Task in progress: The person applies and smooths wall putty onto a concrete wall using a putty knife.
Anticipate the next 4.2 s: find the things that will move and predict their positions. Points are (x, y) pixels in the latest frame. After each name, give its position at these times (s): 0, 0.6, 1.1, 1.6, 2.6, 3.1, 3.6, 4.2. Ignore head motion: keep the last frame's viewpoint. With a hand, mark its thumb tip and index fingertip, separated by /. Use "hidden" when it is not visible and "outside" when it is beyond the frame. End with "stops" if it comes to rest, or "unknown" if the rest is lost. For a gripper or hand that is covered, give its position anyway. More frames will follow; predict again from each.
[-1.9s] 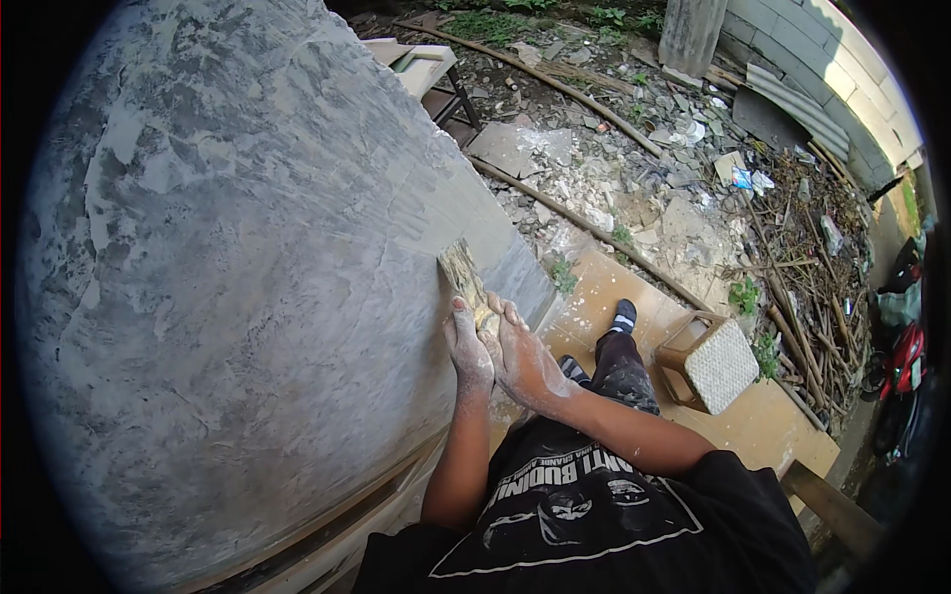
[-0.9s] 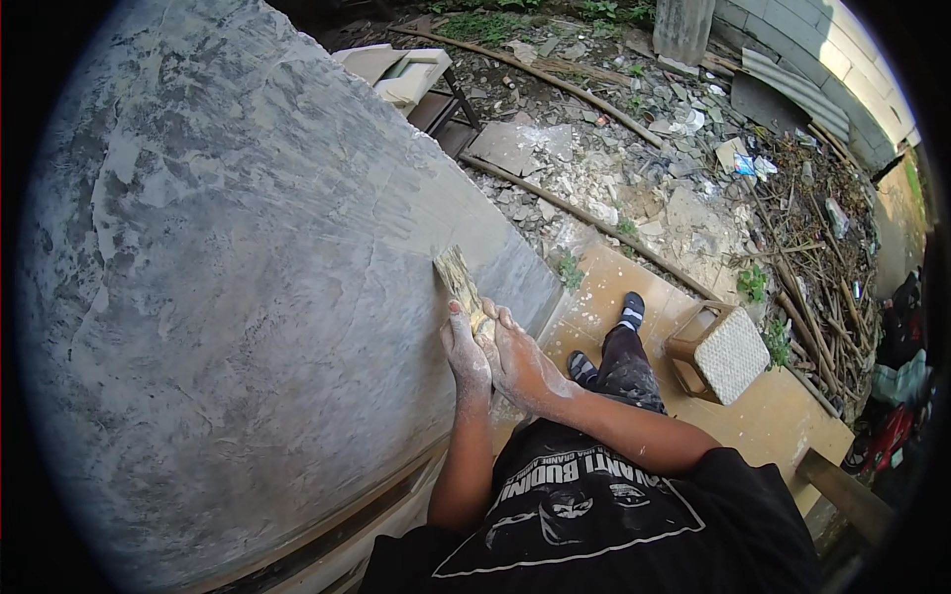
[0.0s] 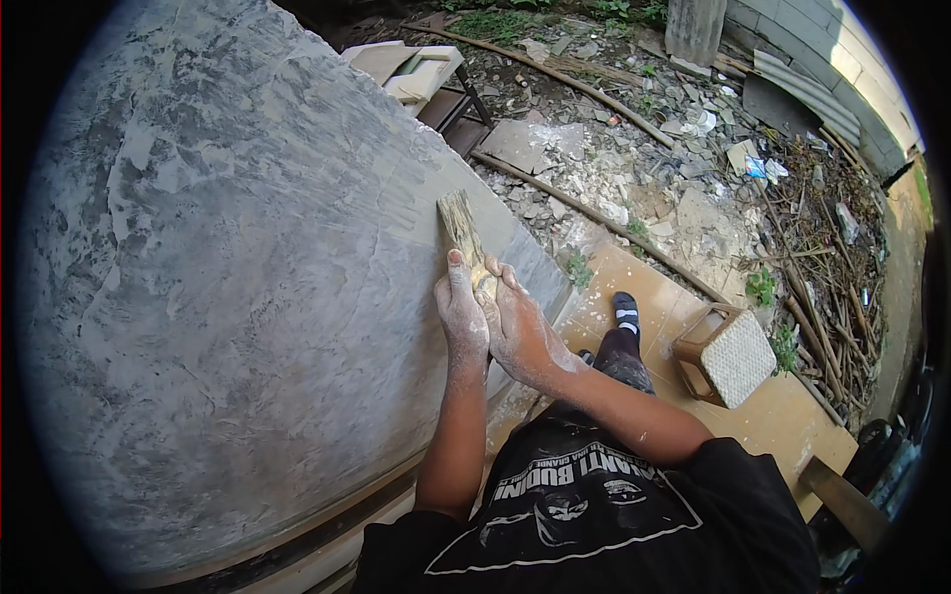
putty-covered putty knife: (471, 255) (478, 290) (466, 285) (475, 291) (461, 284) (453, 254) (463, 241) (453, 303)
left hand: (449, 257)/(487, 263) (456, 288)/(499, 286) (434, 292)/(481, 292) (449, 293)/(489, 287) (433, 278)/(479, 287) (422, 248)/(470, 266) (433, 234)/(479, 258) (425, 286)/(470, 304)
right hand: (482, 315)/(479, 273) (502, 331)/(502, 299) (490, 328)/(494, 292) (497, 328)/(503, 287) (477, 326)/(476, 288) (466, 312)/(463, 275) (472, 300)/(464, 271) (464, 345)/(459, 316)

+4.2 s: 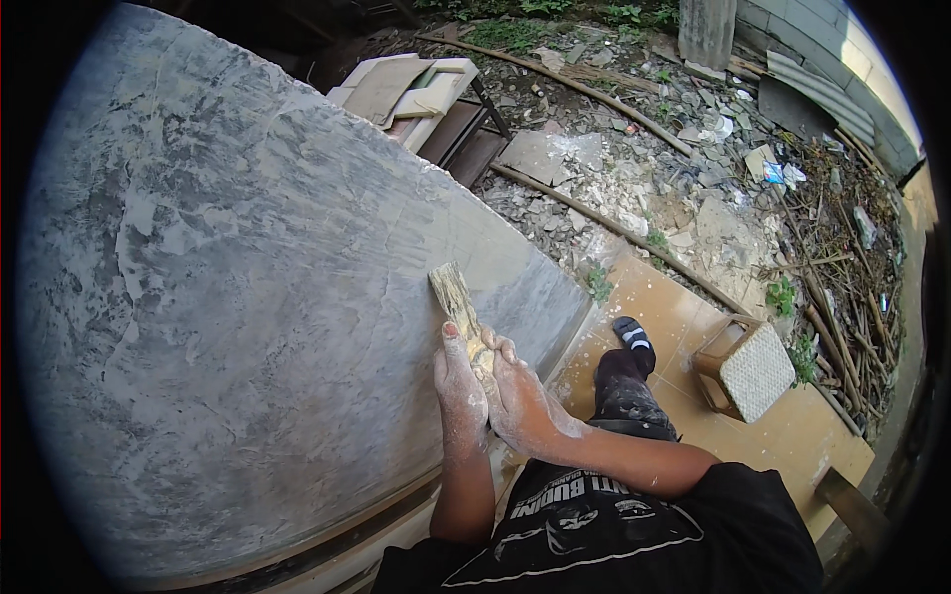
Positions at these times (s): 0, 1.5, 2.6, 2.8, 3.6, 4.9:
putty-covered putty knife: (467, 328) (456, 277) (483, 271) (489, 266) (493, 295) (483, 243)
left hand: (438, 313)/(484, 330) (429, 274)/(479, 289) (451, 386)/(456, 378) (395, 410)/(407, 422) (274, 503)/(303, 511) (273, 505)/(302, 509)
right hand: (478, 370)/(474, 339) (478, 338)/(472, 302) (503, 304)/(519, 289) (504, 298)/(522, 280) (501, 318)/(515, 298) (489, 288)/(510, 282)

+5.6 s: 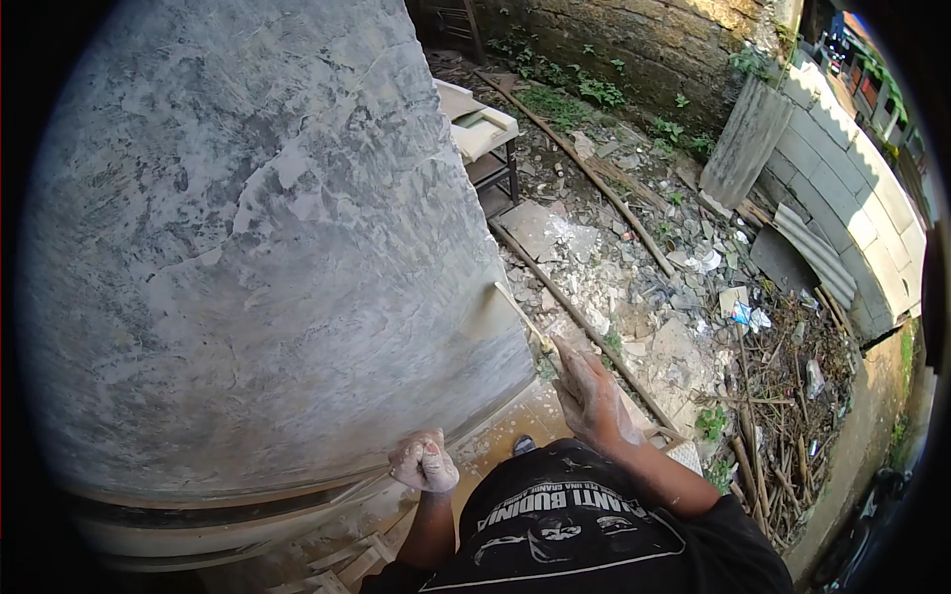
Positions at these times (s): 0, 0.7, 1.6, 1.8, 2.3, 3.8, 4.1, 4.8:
putty-covered putty knife: (535, 330) (551, 372) (512, 374) (511, 366) (496, 364) (491, 360) (491, 358) (483, 354)
left hand: (415, 448)/(422, 463) (552, 397)/(568, 405) (529, 401)/(527, 392) (517, 390)/(521, 378) (505, 390)/(508, 379) (501, 388)/(506, 375) (502, 388)/(505, 375) (497, 397)/(502, 379)
right hand: (560, 379)/(559, 335) (594, 376)/(577, 353) (529, 391)/(517, 400) (522, 386)/(515, 393) (508, 387)/(498, 393) (508, 385)/(506, 392) (505, 383)/(509, 393) (504, 392)/(483, 391)

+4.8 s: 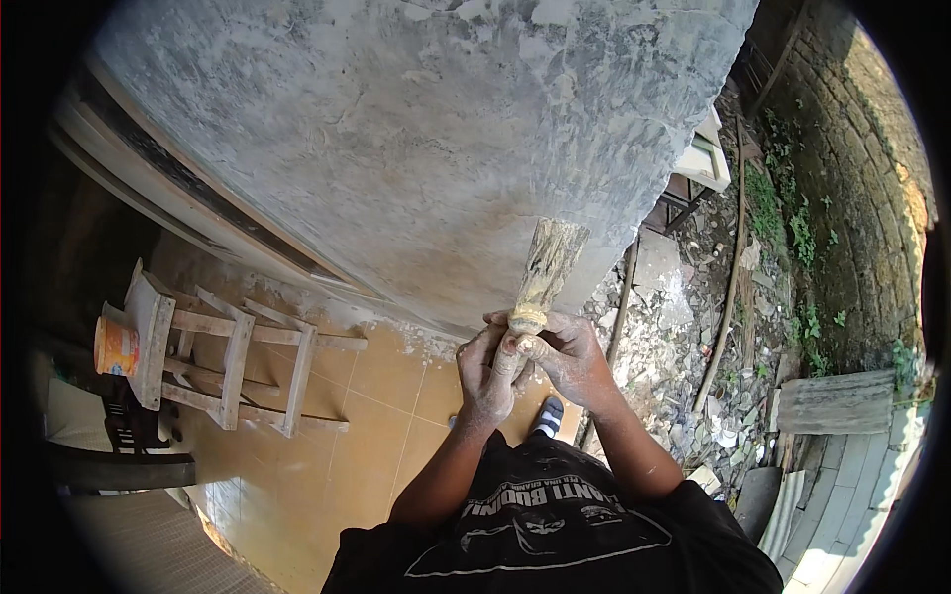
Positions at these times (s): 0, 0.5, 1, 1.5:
putty-covered putty knife: (535, 300) (488, 289) (429, 303) (421, 292)
left hand: (509, 339)/(525, 332) (488, 323)/(482, 306) (463, 301)/(468, 296) (440, 320)/(463, 313)
right hand: (517, 342)/(503, 323) (535, 361)/(530, 338) (531, 359)/(526, 338) (531, 350)/(525, 339)

